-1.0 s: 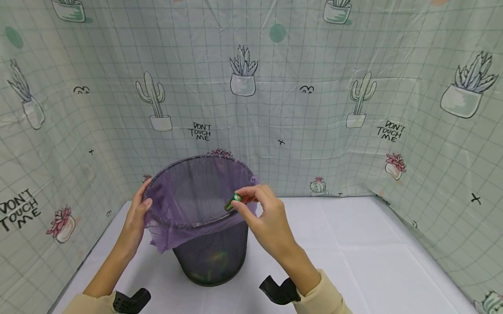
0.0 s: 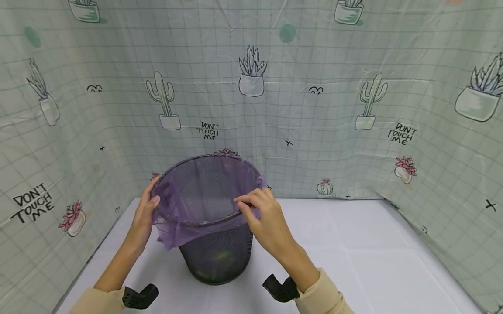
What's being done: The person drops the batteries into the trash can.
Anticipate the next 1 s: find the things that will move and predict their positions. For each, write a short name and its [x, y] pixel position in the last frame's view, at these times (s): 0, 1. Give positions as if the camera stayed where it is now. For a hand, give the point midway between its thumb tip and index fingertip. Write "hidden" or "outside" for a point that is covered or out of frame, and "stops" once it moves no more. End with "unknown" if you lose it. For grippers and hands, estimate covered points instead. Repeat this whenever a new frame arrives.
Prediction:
right hand: [239, 203] [273, 224]

